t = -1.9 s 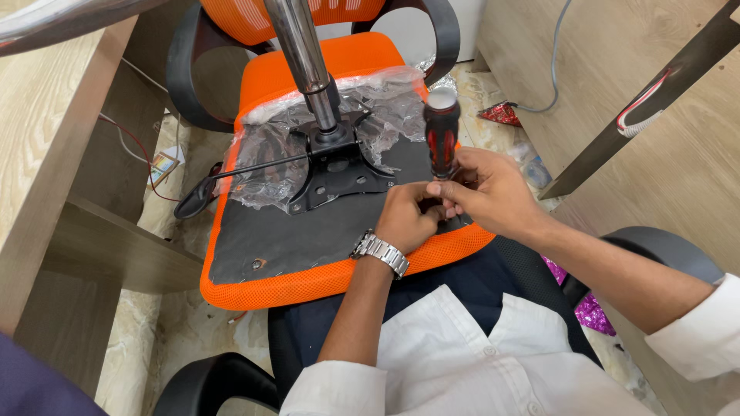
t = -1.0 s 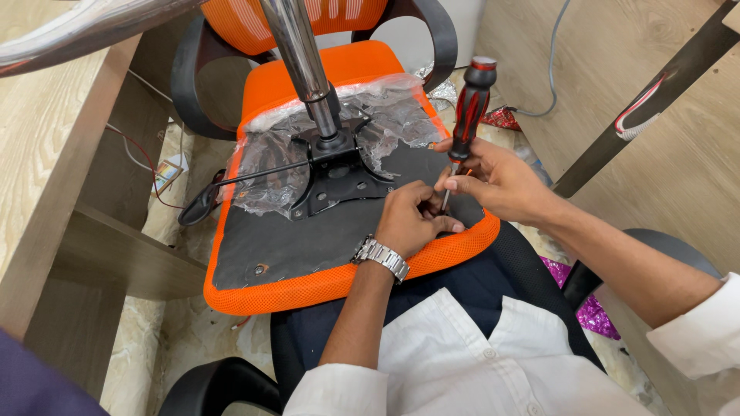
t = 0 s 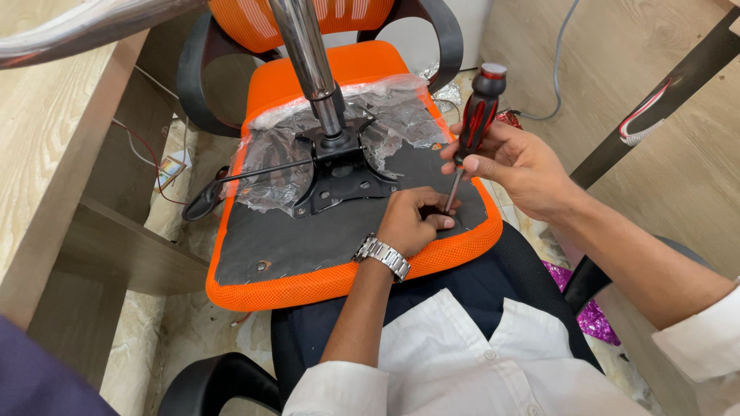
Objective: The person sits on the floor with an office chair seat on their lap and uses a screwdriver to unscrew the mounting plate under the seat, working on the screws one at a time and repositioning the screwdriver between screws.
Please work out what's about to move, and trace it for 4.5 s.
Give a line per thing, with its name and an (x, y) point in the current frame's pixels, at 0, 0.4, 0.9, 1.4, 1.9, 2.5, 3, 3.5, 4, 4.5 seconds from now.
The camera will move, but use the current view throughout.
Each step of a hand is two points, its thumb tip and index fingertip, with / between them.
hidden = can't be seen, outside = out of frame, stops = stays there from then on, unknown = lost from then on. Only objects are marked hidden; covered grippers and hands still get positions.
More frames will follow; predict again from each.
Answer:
red and black screwdriver: (471, 136) (469, 138) (458, 138) (477, 138) (477, 136) (475, 135) (468, 144) (482, 140) (470, 143) (458, 151)
left hand: (451, 221)/(459, 203) (456, 212)/(458, 203) (451, 208)/(459, 200) (455, 205)/(461, 199) (455, 204)/(461, 199) (449, 206)/(457, 201) (455, 212)/(452, 205) (459, 214)/(459, 205) (456, 210)/(460, 202) (453, 215)/(458, 206)
right hand: (466, 165)/(455, 131) (467, 163)/(452, 127) (466, 161)/(453, 132) (471, 168)/(455, 133) (471, 164)/(460, 126) (467, 165)/(459, 133) (470, 171)/(452, 142) (474, 166)/(464, 129) (470, 171)/(461, 135) (455, 177)/(438, 152)

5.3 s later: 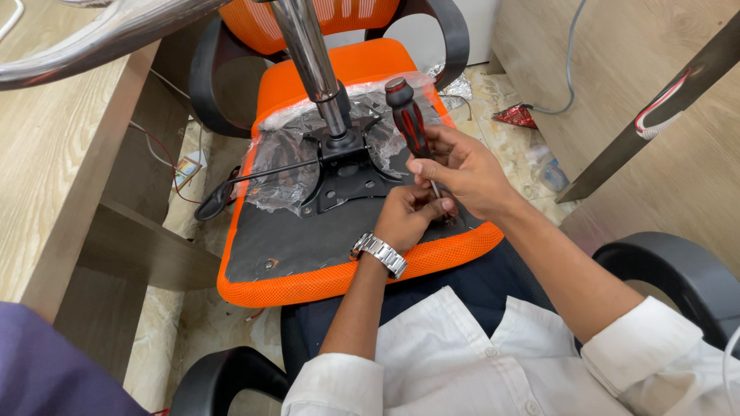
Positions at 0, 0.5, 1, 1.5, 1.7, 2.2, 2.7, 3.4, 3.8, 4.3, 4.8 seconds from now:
red and black screwdriver: (417, 142) (429, 138) (429, 133) (447, 122) (455, 118) (464, 111) (438, 105) (449, 107) (463, 114) (463, 114) (458, 105)
orange chair seat with mounting plate and chrome base: (353, 191) (350, 189) (346, 188) (347, 186) (349, 187) (349, 177) (337, 167) (332, 171) (339, 172) (366, 179) (361, 175)
left hand: (449, 202)/(454, 202) (453, 208)/(449, 207) (449, 200)/(448, 202) (456, 198)/(449, 194) (460, 196)/(453, 191) (467, 189)/(458, 185) (445, 180)/(441, 180) (448, 184)/(446, 178) (459, 192)/(458, 184) (474, 189)/(469, 186) (469, 182)/(471, 184)
right hand: (414, 164)/(406, 134) (444, 144)/(432, 142) (440, 138)/(422, 130) (458, 134)/(440, 122) (462, 130)/(447, 113) (474, 119)/(459, 113) (449, 115)/(435, 96) (458, 122)/(455, 96) (479, 120)/(457, 115) (473, 117)/(456, 105) (466, 111)/(447, 101)

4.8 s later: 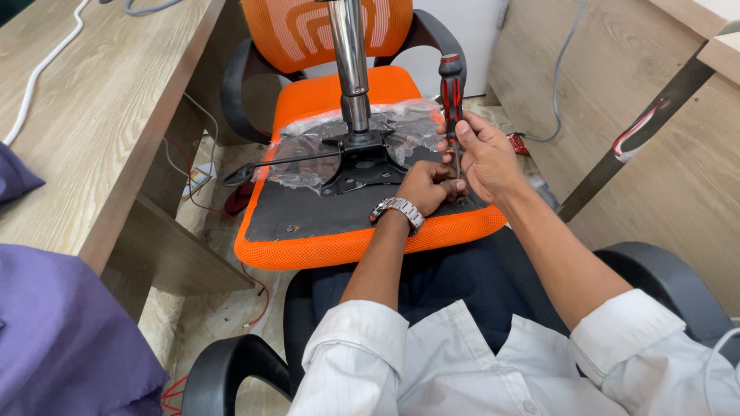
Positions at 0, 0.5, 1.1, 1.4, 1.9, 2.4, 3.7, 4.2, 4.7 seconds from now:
red and black screwdriver: (453, 118) (471, 119) (499, 127) (481, 128) (460, 129) (490, 131) (483, 138) (489, 140) (442, 132)
left hand: (463, 185)/(464, 188) (470, 179)/(475, 180) (474, 186)/(475, 189) (476, 190)/(471, 188) (469, 192)/(468, 194) (470, 198)/(474, 189) (474, 194)/(478, 192) (476, 195)/(476, 196) (458, 191)/(459, 200)
right hand: (460, 123)/(445, 115) (459, 137)/(473, 104) (493, 143)/(489, 118) (472, 151)/(473, 133) (459, 141)/(451, 144) (478, 147)/(473, 133) (478, 154)/(470, 142) (478, 163)/(475, 147) (444, 146)/(439, 141)

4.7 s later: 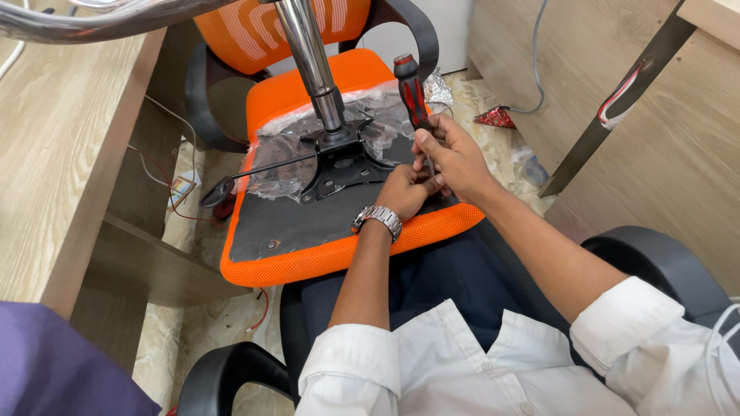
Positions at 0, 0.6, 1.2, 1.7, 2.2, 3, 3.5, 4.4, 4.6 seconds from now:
red and black screwdriver: (419, 119) (387, 140) (374, 147) (393, 146) (389, 147) (396, 143) (417, 145) (409, 153) (399, 148)
orange chair seat with mounting plate and chrome base: (348, 180) (326, 186) (326, 184) (325, 190) (325, 185) (321, 192) (314, 191) (309, 185) (309, 187)
left hand: (443, 178)/(445, 187) (413, 202)/(414, 205) (412, 205)/(413, 209) (414, 207)/(417, 208) (415, 207)/(417, 206) (417, 205)/(420, 209) (416, 219)/(410, 207) (396, 222)/(388, 211) (399, 221)/(386, 214)
right hand: (422, 134)/(417, 129) (391, 156)/(387, 158) (381, 160)/(377, 163) (398, 154)/(388, 159) (396, 156)/(388, 162) (401, 149)/(392, 156) (416, 154)/(410, 156) (405, 169)/(396, 167) (398, 157)/(388, 162)

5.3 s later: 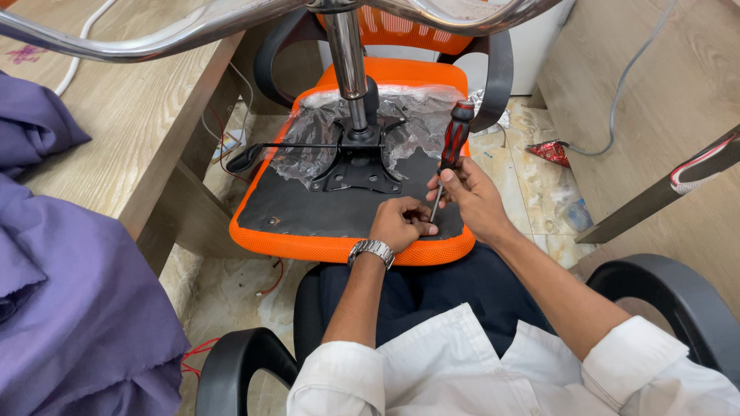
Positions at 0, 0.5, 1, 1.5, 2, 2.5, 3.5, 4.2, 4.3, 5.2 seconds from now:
red and black screwdriver: (450, 158) (448, 154) (434, 157) stops
left hand: (435, 232)/(429, 220) (433, 232)/(427, 221) (434, 224)/(428, 218) (435, 221)/(428, 216) (437, 216)/(434, 207) stops
right hand: (447, 172)/(438, 169) (444, 169)/(435, 167) (436, 174)/(422, 171) (420, 176)/(418, 152) (423, 180)/(419, 163) (427, 175)/(419, 162) (438, 167)/(427, 153) stops

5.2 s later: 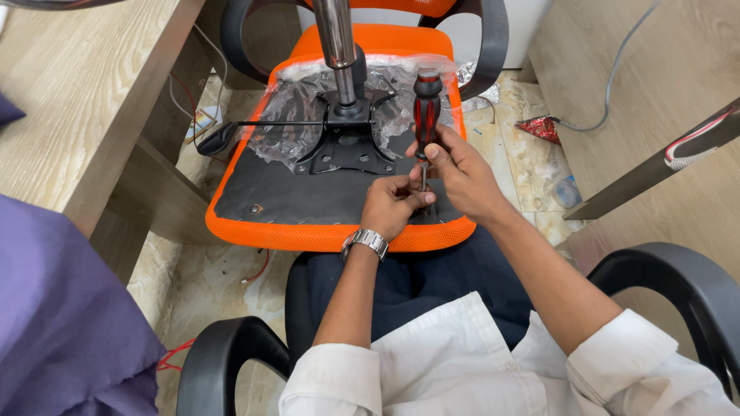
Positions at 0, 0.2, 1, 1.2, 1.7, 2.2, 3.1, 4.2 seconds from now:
left hand: (432, 197)/(428, 193) (433, 197)/(429, 193) (430, 199)/(438, 192) (428, 198)/(432, 192) (427, 210)/(431, 197) (425, 215)/(430, 199) (429, 203)/(433, 194) (426, 200)/(434, 187)
right hand: (430, 147)/(415, 132) (433, 143)/(417, 135) (422, 158)/(413, 133) (434, 151)/(422, 127) (426, 149)/(415, 137) (430, 156)/(423, 131) (415, 157)/(408, 142) (432, 145)/(423, 122)

